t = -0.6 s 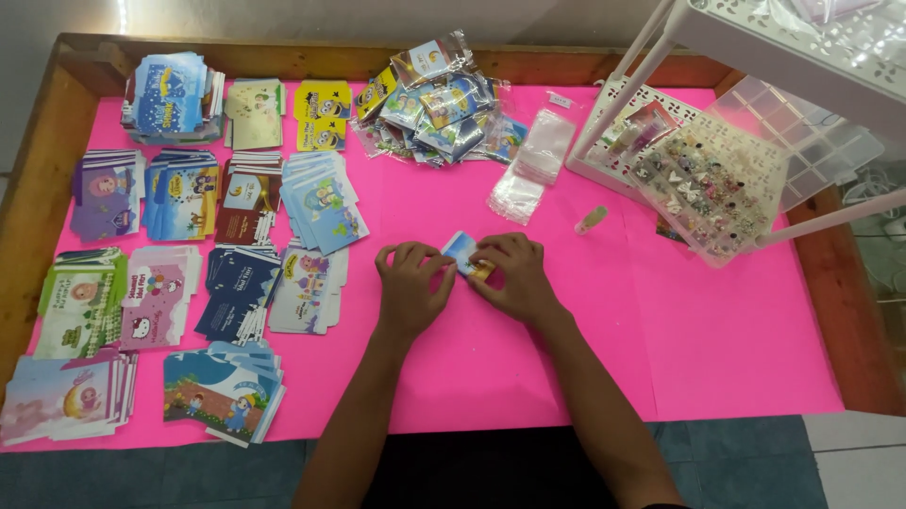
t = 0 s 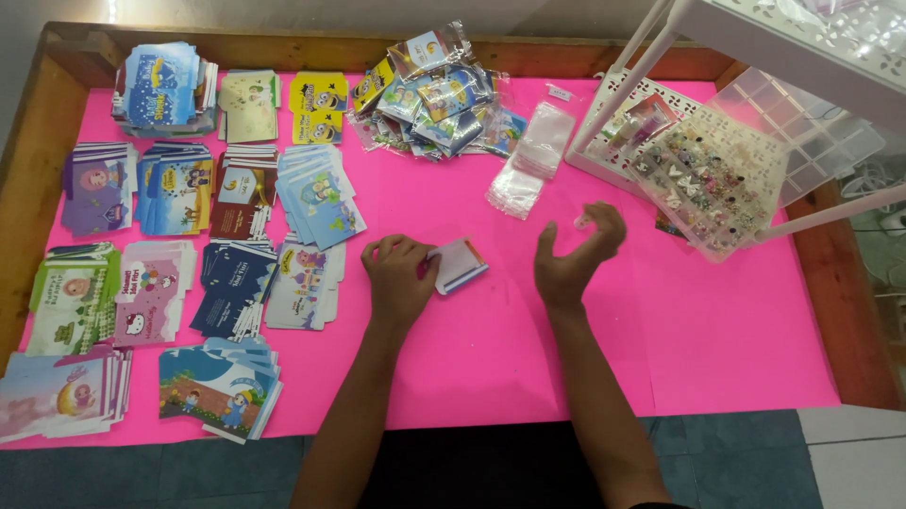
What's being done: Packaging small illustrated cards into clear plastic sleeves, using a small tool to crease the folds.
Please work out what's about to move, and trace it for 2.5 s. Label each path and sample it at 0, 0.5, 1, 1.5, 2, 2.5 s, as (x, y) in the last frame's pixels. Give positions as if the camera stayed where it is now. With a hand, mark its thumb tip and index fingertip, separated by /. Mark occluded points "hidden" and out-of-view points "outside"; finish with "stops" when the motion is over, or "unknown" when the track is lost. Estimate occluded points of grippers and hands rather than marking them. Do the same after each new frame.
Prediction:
small glue bottle: (585, 219) (512, 245) (478, 266) (490, 249) (493, 245) (486, 249)
right hand: (553, 221)/(586, 202) (500, 252)/(510, 216) (470, 276)/(473, 258) (479, 262)/(485, 244) (479, 259)/(486, 243) (475, 266)/(480, 243)

